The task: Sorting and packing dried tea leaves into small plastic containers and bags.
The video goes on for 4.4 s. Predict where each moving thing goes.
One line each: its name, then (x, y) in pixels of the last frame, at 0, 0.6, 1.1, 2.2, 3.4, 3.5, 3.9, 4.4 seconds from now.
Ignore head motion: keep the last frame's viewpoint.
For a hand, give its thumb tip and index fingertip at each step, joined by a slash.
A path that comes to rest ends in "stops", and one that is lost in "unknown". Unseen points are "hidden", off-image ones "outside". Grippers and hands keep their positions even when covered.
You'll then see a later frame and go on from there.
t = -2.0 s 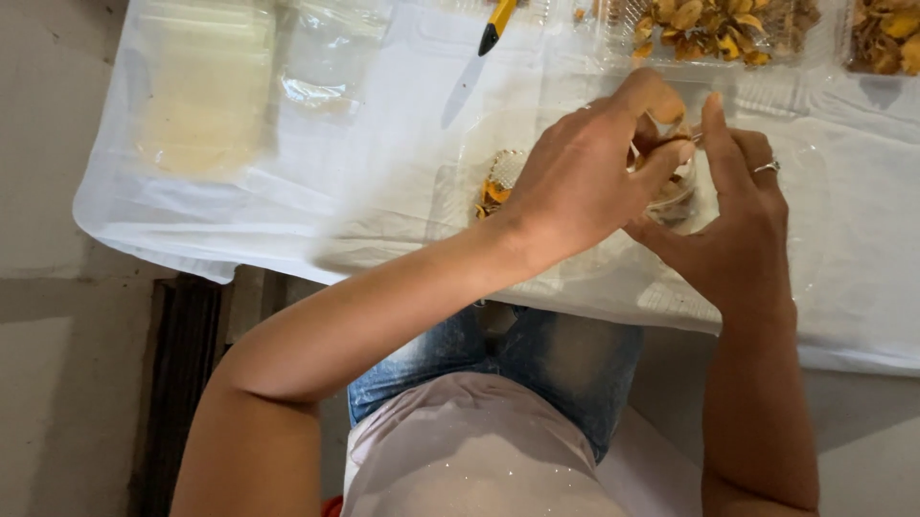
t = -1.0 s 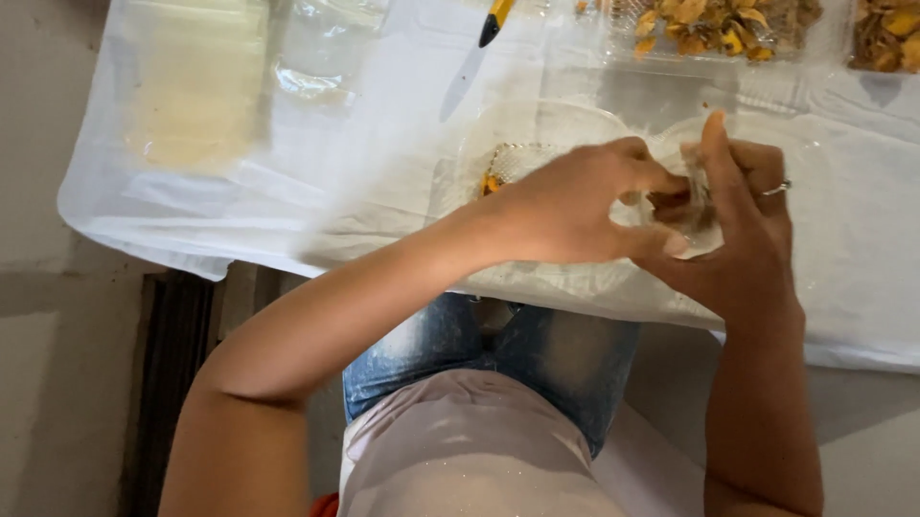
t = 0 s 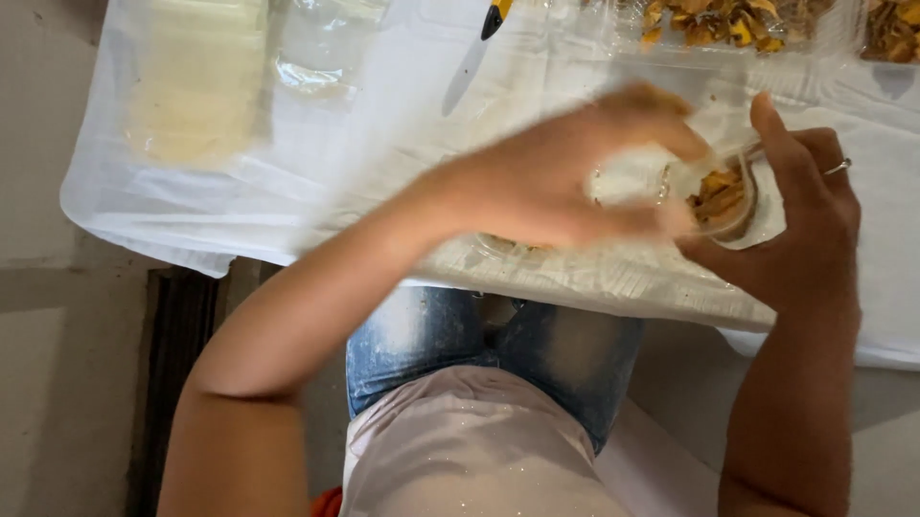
small clear zip bag: (717, 197) (678, 196) (678, 197) (680, 200) (661, 207) (664, 201) (652, 186) (646, 182)
bunch of dried leaves: (499, 184) (499, 184) (576, 216) (527, 228) (520, 200) (525, 183) (569, 147) (577, 152)
left hand: (670, 219)/(696, 180) (572, 180)/(590, 170) (547, 232)/(589, 221) (486, 218)/(504, 232) (524, 209)/(546, 206) (539, 199)/(567, 182) (612, 160)/(616, 126) (626, 165)/(616, 136)
right hand: (684, 225)/(765, 110) (658, 239)/(702, 123) (656, 240)/(709, 122) (656, 246)/(709, 125) (614, 261)/(661, 152) (612, 255)/(680, 146) (597, 242)/(670, 120) (589, 226)/(658, 119)

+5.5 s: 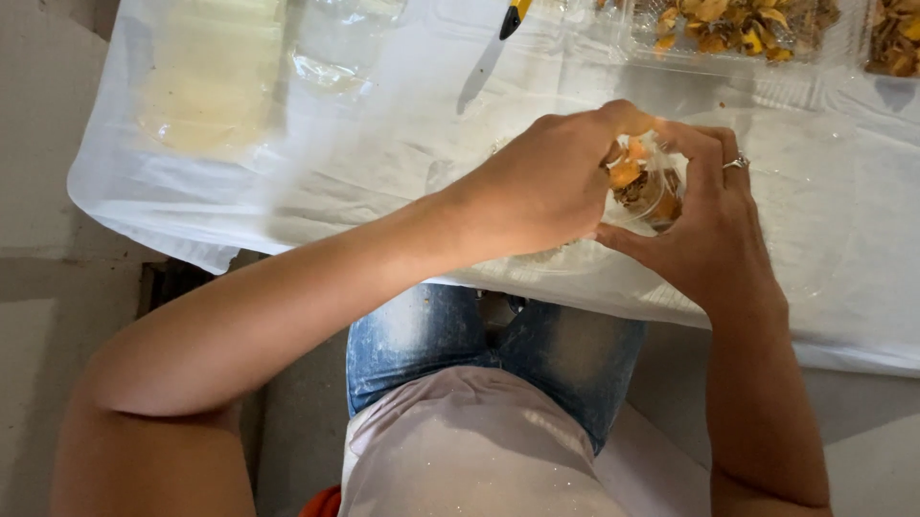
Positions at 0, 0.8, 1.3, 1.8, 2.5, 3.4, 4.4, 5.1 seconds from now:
small clear zip bag: (650, 187) (664, 199) (672, 197) (698, 204) (683, 202) (686, 203) (684, 209) (676, 190)
bunch of dried leaves: (627, 169) (648, 200) hidden hidden hidden hidden hidden hidden
small bunch of dried leaf bits: (550, 237) (550, 237) (550, 237) (550, 237) (550, 237) hidden (561, 213) (680, 170)
left hand: (585, 174)/(651, 141) (654, 201)/(629, 192) (669, 181)/(652, 184) (689, 195)/(680, 200) (663, 201)/(667, 194) (525, 236)/(544, 251) (559, 227)/(556, 236) (650, 157)/(659, 176)
right hand: (599, 237)/(663, 132) (599, 246)/(678, 138) (609, 243)/(697, 134) (632, 240)/(713, 128) (617, 257)/(691, 126) (635, 256)/(703, 130) (632, 272)/(701, 134) (610, 237)/(703, 106)

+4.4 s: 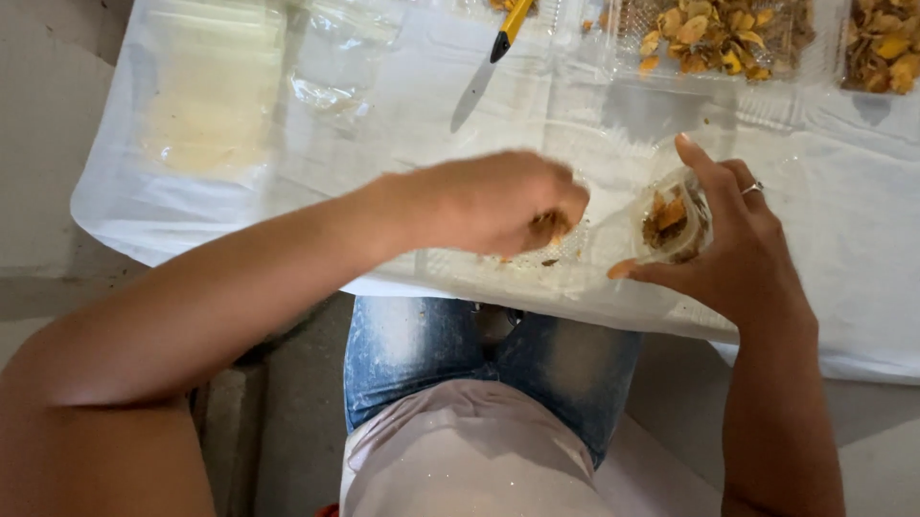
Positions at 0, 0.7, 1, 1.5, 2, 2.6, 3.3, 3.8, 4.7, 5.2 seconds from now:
small clear zip bag: (671, 218) (662, 201) (667, 200) (692, 205) (680, 207) (676, 219) (678, 227) (682, 225) (687, 234) (674, 232)
small bunch of dried leaf bits: (549, 224) (652, 183) (667, 187) hidden hidden hidden hidden hidden hidden hidden
pinch of dried leaf crumbs: hidden (509, 250) (509, 250) (509, 250) (509, 250) (538, 243) (573, 235) (628, 190) hidden hidden
left hand: (550, 238)/(547, 247) (634, 169)/(644, 187) (615, 177)/(621, 181) (677, 207)/(661, 194) (673, 215)/(644, 184) (536, 262)/(541, 272) (560, 235)/(556, 250) (637, 208)/(635, 223) (673, 237)/(670, 242) (495, 251)/(516, 254)
right hand: (623, 281)/(684, 147) (601, 247)/(685, 120) (613, 240)/(687, 120) (619, 252)/(699, 154) (615, 264)/(690, 143) (623, 271)/(694, 150) (627, 278)/(688, 155) (629, 279)/(697, 155) (639, 282)/(689, 159) (629, 284)/(682, 163)

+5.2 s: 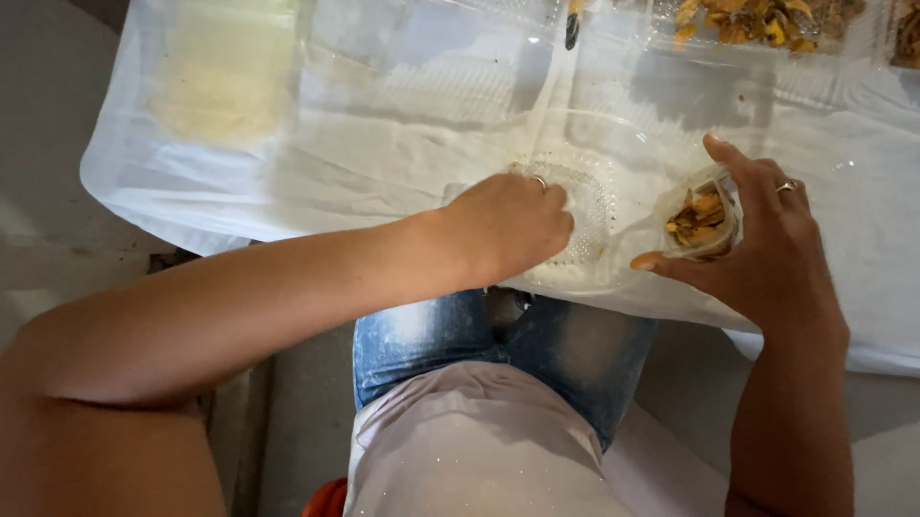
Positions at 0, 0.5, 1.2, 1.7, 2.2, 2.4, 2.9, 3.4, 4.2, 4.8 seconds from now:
small clear zip bag: (700, 217) (698, 220) (723, 228) (716, 217) (692, 217) (691, 219) (696, 220) (701, 219) (692, 219) (719, 217)
left hand: (510, 233)/(532, 236) (525, 240)/(522, 258) (717, 184)/(683, 200) (675, 196)/(675, 193) (492, 246)/(513, 250) (489, 239)/(506, 250) (506, 209)/(497, 214) (669, 193)/(648, 216) (533, 214)/(531, 222) (693, 240)/(708, 204)
right hand: (650, 269)/(713, 144) (648, 274)/(708, 148) (656, 266)/(723, 172) (653, 268)/(725, 151) (641, 269)/(698, 142) (640, 271)/(700, 144) (640, 268)/(702, 141) (642, 269)/(714, 134) (639, 273)/(704, 142) (655, 252)/(759, 136)

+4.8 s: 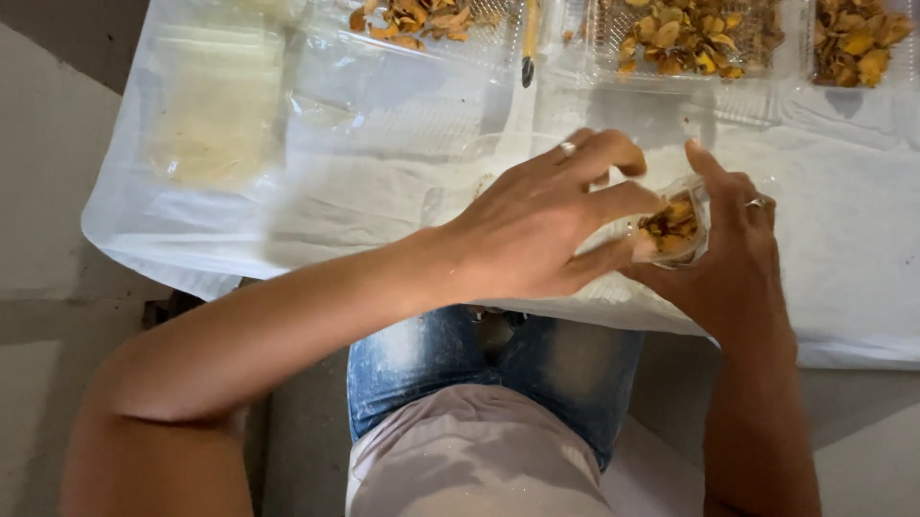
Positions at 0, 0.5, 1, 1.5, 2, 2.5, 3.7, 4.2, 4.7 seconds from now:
small clear zip bag: (671, 225) (680, 230) (678, 262) (696, 254) (683, 264) (684, 263) (666, 303) (637, 335) (558, 385)
left hand: (640, 244)/(650, 212) (666, 289)/(694, 244) (660, 268)/(702, 232) (690, 272)/(709, 239) (697, 283)/(688, 231) (669, 266)/(657, 258) (681, 265)/(649, 271) (606, 349)/(598, 315) (496, 382)/(493, 371)
right hand: (620, 262)/(694, 151) (643, 237)/(716, 206) (739, 241)/(723, 206) (778, 217)/(746, 214) (765, 237)/(735, 230) (760, 252)/(744, 237) (734, 258)/(722, 268) (686, 309)/(672, 297) (601, 402)/(580, 367)

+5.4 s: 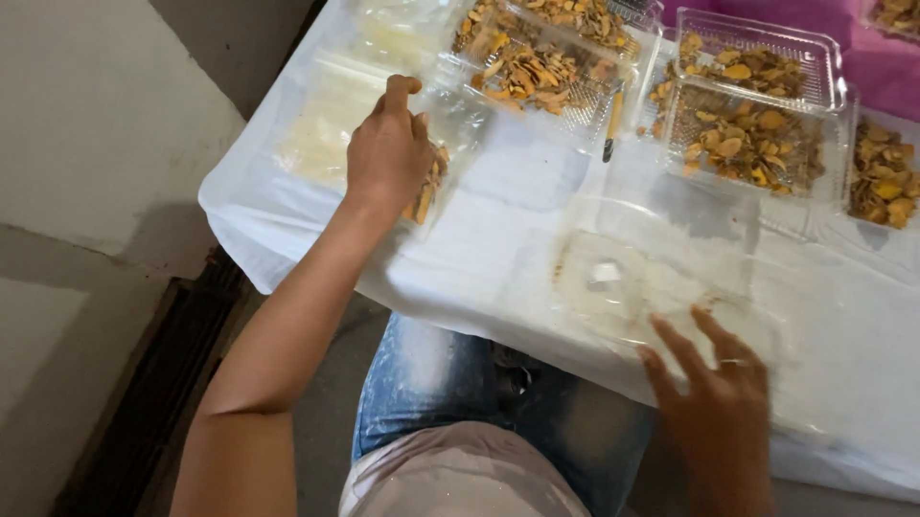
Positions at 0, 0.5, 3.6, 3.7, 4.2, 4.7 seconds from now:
rounded clear clamshell container: (664, 299) (802, 320) (911, 363) (898, 361) (834, 329) (836, 341)
rectangular clear clamshell container of dried leaves: (543, 55) (543, 55) (595, 245) stops
left hand: (417, 119)/(413, 94) (452, 71)/(446, 60) (553, 301)/(545, 313) (554, 305)/(553, 313) (586, 329)/(579, 325) (578, 378)/(585, 385)
right hand: (648, 346)/(659, 318) (805, 365)/(818, 339) outside outside (898, 404)/(886, 405) (898, 435)/(846, 446)

